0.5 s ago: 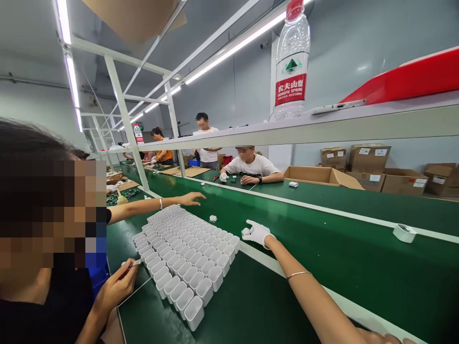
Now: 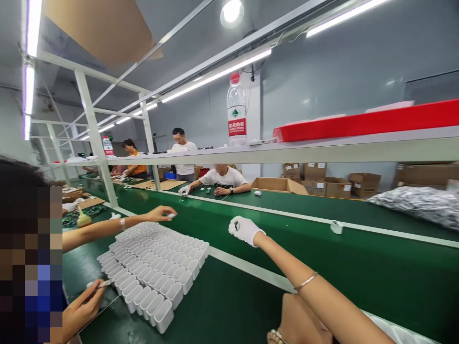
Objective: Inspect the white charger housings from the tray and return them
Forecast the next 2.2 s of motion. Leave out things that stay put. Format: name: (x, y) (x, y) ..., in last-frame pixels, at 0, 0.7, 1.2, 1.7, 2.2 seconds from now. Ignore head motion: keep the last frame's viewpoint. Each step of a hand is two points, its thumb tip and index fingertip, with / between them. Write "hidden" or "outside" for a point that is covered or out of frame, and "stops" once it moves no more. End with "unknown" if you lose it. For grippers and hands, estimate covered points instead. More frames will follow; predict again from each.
white charger insert with circuit board: (234, 227) outside outside outside outside
white hollow charger housing: hidden (356, 331) outside outside outside
right hand: (230, 233)/(230, 232) outside/(400, 329) outside outside outside

